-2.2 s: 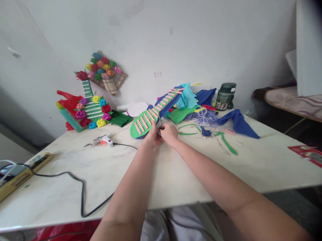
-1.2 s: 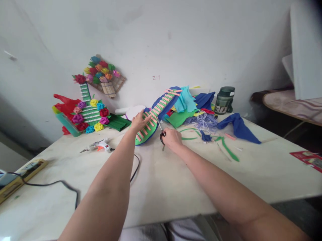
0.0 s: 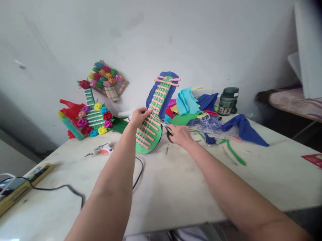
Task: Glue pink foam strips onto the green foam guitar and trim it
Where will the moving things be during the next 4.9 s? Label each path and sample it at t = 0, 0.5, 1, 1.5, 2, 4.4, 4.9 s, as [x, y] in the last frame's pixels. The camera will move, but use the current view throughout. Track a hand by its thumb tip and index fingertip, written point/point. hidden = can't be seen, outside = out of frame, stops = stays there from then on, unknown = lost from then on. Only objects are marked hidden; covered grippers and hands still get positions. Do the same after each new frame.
green foam guitar with pink strips and blue backing: [154, 114] [154, 113] [154, 114] [154, 115] [154, 115] hidden [160, 124]
black-handled scissors: [168, 129] [166, 129] [166, 130] [166, 130] [167, 130] [179, 128] [171, 133]
right hand: [168, 132]/[168, 128] [165, 132]/[166, 129] [165, 132]/[166, 131] [165, 132]/[166, 130] [166, 132]/[167, 130] [172, 125]/[175, 127] [170, 126]/[171, 128]

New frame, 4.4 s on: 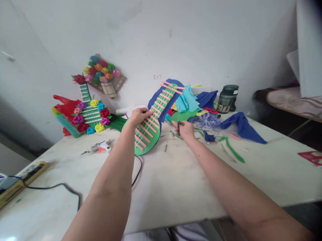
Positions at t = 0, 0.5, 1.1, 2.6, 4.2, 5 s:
green foam guitar with pink strips and blue backing: hidden [159, 122] [163, 126] [169, 116] [147, 93] [158, 102]
black-handled scissors: [179, 126] [170, 131] [173, 131] [178, 123] [146, 138] [147, 140]
right hand: [171, 122]/[174, 124] [169, 124]/[170, 126] [169, 125]/[170, 124] [176, 114]/[179, 112] [149, 134]/[149, 132] [187, 130]/[189, 132]

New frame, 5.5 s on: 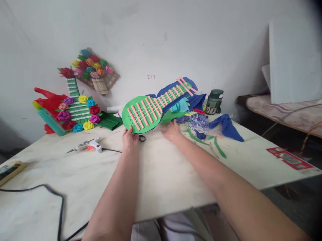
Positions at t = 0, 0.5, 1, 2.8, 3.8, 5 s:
green foam guitar with pink strips and blue backing: [156, 105] [159, 108] [159, 114] [141, 112] [141, 114] [146, 124]
black-handled scissors: [140, 137] [140, 137] [140, 137] hidden [167, 131] [172, 133]
left hand: [132, 126]/[130, 125] [132, 126]/[130, 124] [129, 126]/[128, 123] [123, 124]/[128, 122] [122, 128]/[124, 125] [150, 132]/[151, 128]
right hand: [161, 131]/[164, 129] [181, 123]/[184, 126] [167, 113]/[166, 115] unknown

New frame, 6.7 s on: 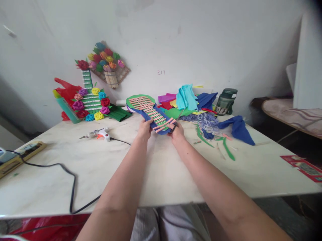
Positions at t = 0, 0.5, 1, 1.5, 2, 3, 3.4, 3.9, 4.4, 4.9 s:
black-handled scissors: [172, 131] [169, 130] [171, 130] [169, 129] [172, 127] [172, 136] [168, 137] [165, 137] stops
left hand: [154, 120]/[152, 116] [153, 128]/[154, 122] [154, 126]/[154, 123] [150, 120]/[151, 118] [153, 127]/[153, 122] [148, 124]/[152, 121] [148, 123]/[153, 121] [147, 122]/[152, 120] stops
right hand: [167, 125]/[171, 122] [164, 126]/[167, 125] [164, 128]/[168, 126] [164, 123]/[167, 124] [167, 122]/[169, 126] [168, 136]/[170, 141] [163, 136]/[166, 141] [159, 133]/[163, 140] [158, 135]/[163, 139] [157, 133]/[162, 139]

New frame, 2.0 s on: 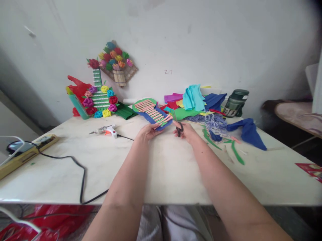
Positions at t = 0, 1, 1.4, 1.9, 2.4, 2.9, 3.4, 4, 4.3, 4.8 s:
black-handled scissors: [178, 127] [178, 136] [174, 137] [172, 136] [172, 136] stops
left hand: [159, 126]/[159, 121] [154, 123]/[158, 120] stops
right hand: [173, 122]/[175, 126] [175, 136]/[176, 141] [169, 135]/[172, 141] [165, 132]/[169, 139] [165, 134]/[169, 139] [163, 132]/[168, 138] [163, 130]/[167, 138] [165, 131]/[169, 138] [165, 131]/[169, 138] [164, 134]/[169, 138]

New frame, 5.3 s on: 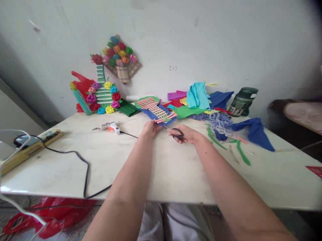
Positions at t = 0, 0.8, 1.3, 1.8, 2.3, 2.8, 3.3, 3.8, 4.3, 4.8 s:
left hand: [156, 120]/[159, 117] [155, 120]/[158, 117] [156, 120]/[159, 117] [156, 120]/[159, 118] [156, 127]/[159, 127] [159, 128]/[163, 128] stops
right hand: [166, 130]/[171, 136] [167, 132]/[172, 135] [165, 128]/[170, 135] [166, 130]/[170, 135] [164, 133]/[172, 136] [162, 136]/[173, 137] [163, 131]/[168, 138] [162, 131]/[167, 137] [161, 129]/[166, 137] [159, 129]/[164, 136]

